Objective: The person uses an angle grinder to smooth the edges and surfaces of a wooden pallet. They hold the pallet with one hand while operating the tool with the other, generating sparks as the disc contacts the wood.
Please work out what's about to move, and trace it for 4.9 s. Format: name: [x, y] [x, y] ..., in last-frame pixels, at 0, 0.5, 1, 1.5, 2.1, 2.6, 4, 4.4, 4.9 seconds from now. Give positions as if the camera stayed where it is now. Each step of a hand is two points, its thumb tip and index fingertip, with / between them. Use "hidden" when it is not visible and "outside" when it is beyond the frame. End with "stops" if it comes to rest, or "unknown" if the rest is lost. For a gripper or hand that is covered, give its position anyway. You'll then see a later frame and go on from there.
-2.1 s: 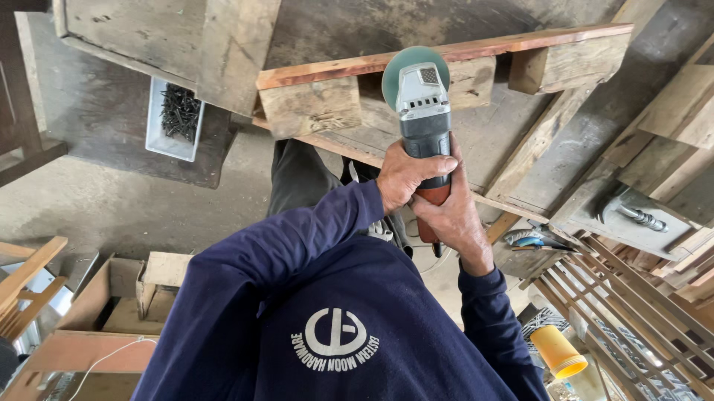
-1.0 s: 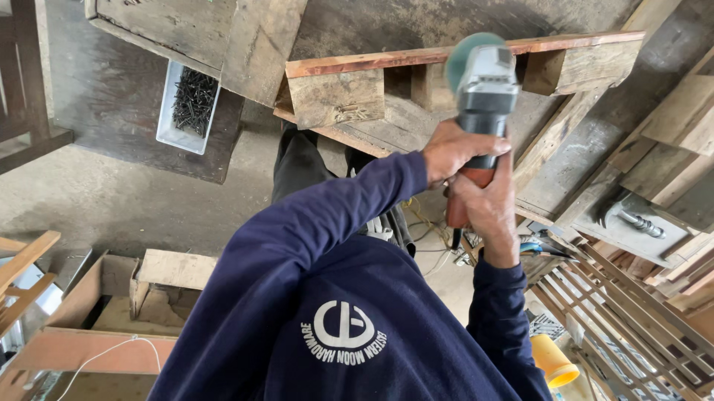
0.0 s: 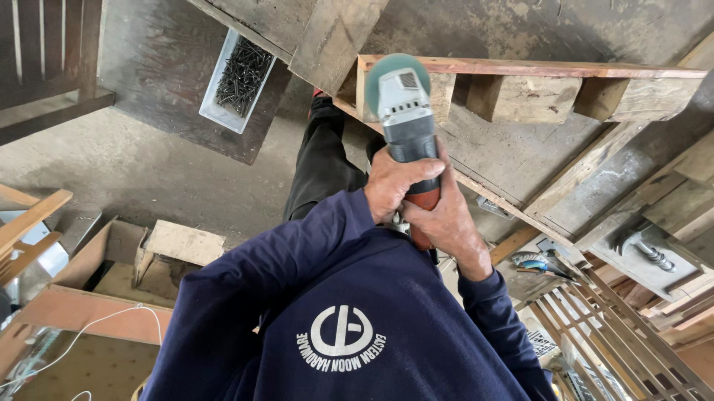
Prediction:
angle grinder with green disc: [409, 136] [424, 137] [419, 138] [425, 178] [432, 181] [435, 181] [414, 175] [418, 175] [424, 177]
left hand: [438, 165]/[437, 150] [449, 170]/[450, 154] [442, 165]/[442, 153] [447, 205]/[445, 189] [453, 212]/[449, 197] [453, 211]/[450, 194] [437, 206]/[433, 186] [440, 205]/[436, 186] [446, 205]/[442, 187]
right hand: [401, 204]/[441, 137] [412, 204]/[450, 144] [411, 204]/[451, 140] [405, 231]/[444, 179] [411, 234]/[450, 183] [414, 234]/[454, 183] [402, 233]/[435, 176] [406, 230]/[440, 176] [409, 229]/[444, 179]

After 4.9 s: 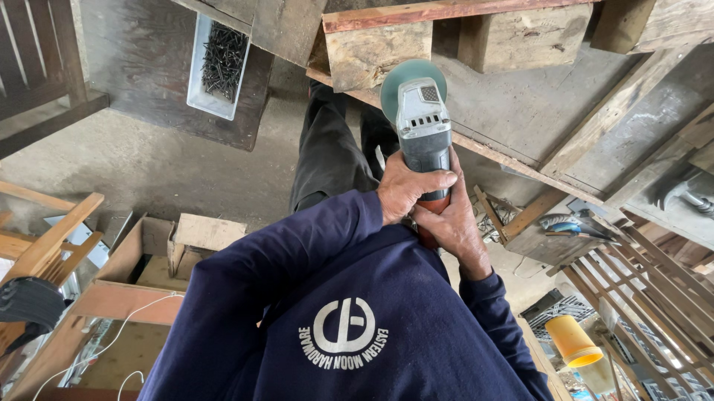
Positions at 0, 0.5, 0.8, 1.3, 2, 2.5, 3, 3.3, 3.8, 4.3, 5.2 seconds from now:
angle grinder with green disc: [425, 147] [434, 144] [432, 133] [429, 121] [433, 115] [423, 129] [413, 120] [411, 108] [397, 107] [363, 117] [429, 116]
left hand: [451, 177]/[447, 156] [456, 177]/[457, 160] [458, 165]/[454, 148] [455, 157]/[453, 145] [458, 155]/[458, 146] [453, 148]/[451, 134] [440, 151]/[437, 135] [441, 143]/[437, 128] [431, 139]/[430, 125] [394, 141]/[393, 127] [460, 150]/[455, 136]
right hand: [413, 207]/[449, 146] [415, 204]/[457, 145] [413, 199]/[455, 134] [412, 195]/[448, 137] [414, 187]/[445, 136] [410, 192]/[448, 128] [400, 193]/[438, 123] [401, 186]/[437, 122] [392, 188]/[429, 114] [367, 193]/[397, 112] [416, 187]/[454, 125]

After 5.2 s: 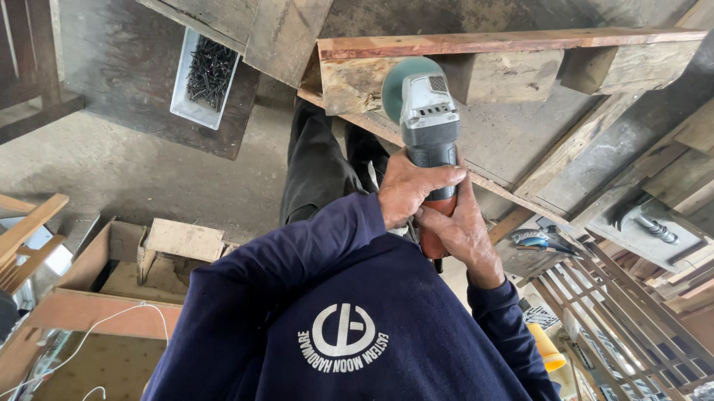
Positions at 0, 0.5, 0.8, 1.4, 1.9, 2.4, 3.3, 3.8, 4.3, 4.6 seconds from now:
angle grinder with green disc: [430, 140] [393, 145] [402, 144] [399, 153] [385, 151] [384, 160] [388, 152] [413, 144] [396, 157] [403, 159]
left hand: [458, 175]/[452, 161] [423, 178]/[420, 164] [430, 178]/[428, 165] [430, 179]/[428, 165] [418, 179]/[418, 165] [418, 176]/[413, 157] [420, 181]/[418, 165] [440, 176]/[438, 156] [425, 186]/[424, 167] [429, 188]/[428, 168]
right hand: [415, 208]/[451, 150] [393, 221]/[421, 152] [399, 221]/[425, 157] [395, 222]/[428, 153] [391, 226]/[421, 154] [383, 225]/[407, 144] [396, 228]/[421, 154] [408, 209]/[442, 140] [398, 223]/[427, 152] [398, 221]/[431, 153]

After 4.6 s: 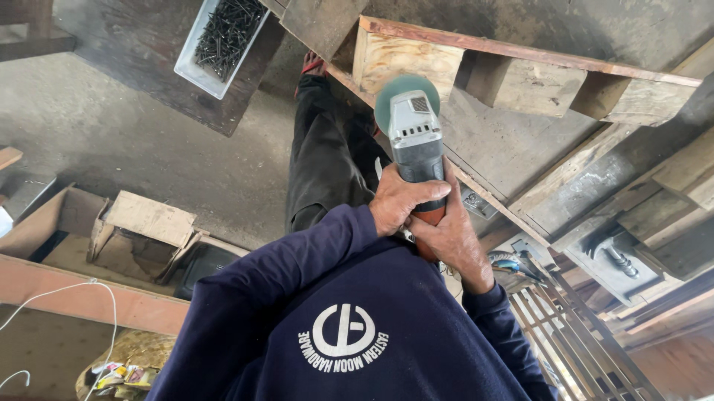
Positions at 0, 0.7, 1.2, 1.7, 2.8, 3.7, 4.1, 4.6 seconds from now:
angle grinder with green disc: [418, 157] [419, 152] [409, 150] [413, 125] [445, 168] [395, 158] [431, 146] [439, 148]
left hand: [442, 188]/[441, 170] [444, 186]/[443, 167] [443, 172]/[440, 152] [443, 162]/[441, 150] [471, 202]/[468, 183] [423, 187]/[420, 169] [455, 181]/[450, 165] [460, 182]/[457, 170]
right hand: [403, 218]/[446, 156] [408, 214]/[449, 147] [400, 214]/[436, 139] [408, 203]/[438, 146] [426, 223]/[465, 171] [397, 224]/[428, 156] [415, 213]/[446, 164] [418, 207]/[456, 157]

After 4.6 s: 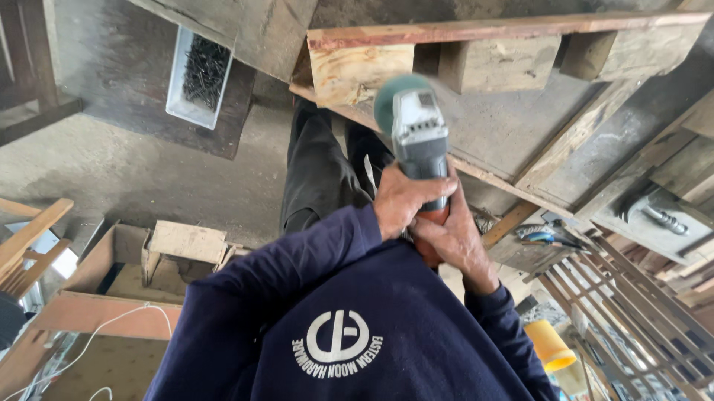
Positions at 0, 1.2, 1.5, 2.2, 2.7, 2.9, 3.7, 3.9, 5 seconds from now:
angle grinder with green disc: [422, 154] [418, 174] [424, 179] [522, 151] [539, 133] [548, 130] [551, 138] [544, 143] [573, 118]
left hand: [448, 186]/[445, 172] [445, 199]/[442, 180] [448, 212]/[444, 194] [544, 185]/[537, 171] [574, 161]/[564, 152] [578, 164]/[570, 156] [579, 171]/[568, 160] [574, 176]/[564, 164] [605, 151]/[590, 138]
right hand: [411, 218]/[444, 157] [397, 228]/[437, 164] [401, 238]/[441, 177] [496, 215]/[538, 162] [524, 201]/[553, 147] [531, 200]/[556, 147] [527, 200]/[558, 152] [522, 203]/[553, 154] [554, 182]/[596, 124]

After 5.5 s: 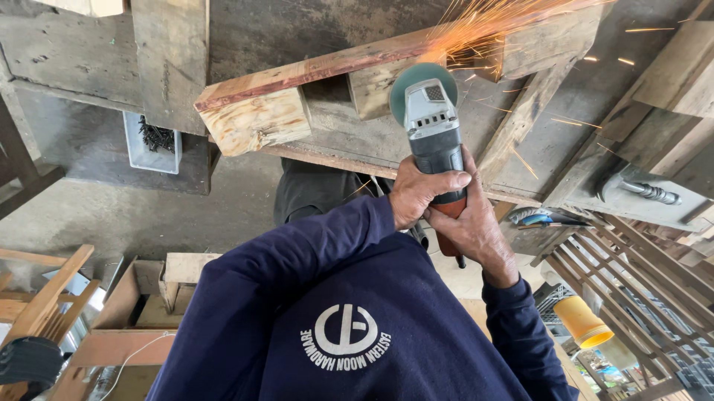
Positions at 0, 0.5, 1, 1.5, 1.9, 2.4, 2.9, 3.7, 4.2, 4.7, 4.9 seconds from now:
angle grinder with green disc: [435, 146] [443, 139] [371, 137] [423, 124] [471, 114] [502, 100] [559, 95] [626, 92] [608, 91] [631, 102] [620, 105]
left hand: [466, 175]/[465, 159] [467, 177]/[467, 163] [406, 165]/[404, 152] [455, 155]/[451, 143] [500, 147]/[492, 133] [534, 136]/[525, 120] [591, 129]/[579, 112] [658, 132]/[637, 108] [642, 127]/[625, 113] [669, 138]/[652, 124] [657, 136]/[641, 121]
right hand: [430, 209]/[468, 142] [430, 207]/[468, 142] [384, 209]/[409, 130] [425, 198]/[454, 121] [461, 183]/[497, 113] [493, 174]/[535, 101] [540, 163]/[590, 96] [600, 161]/[650, 95] [590, 162]/[642, 93] [605, 170]/[640, 110] [594, 169]/[622, 115]

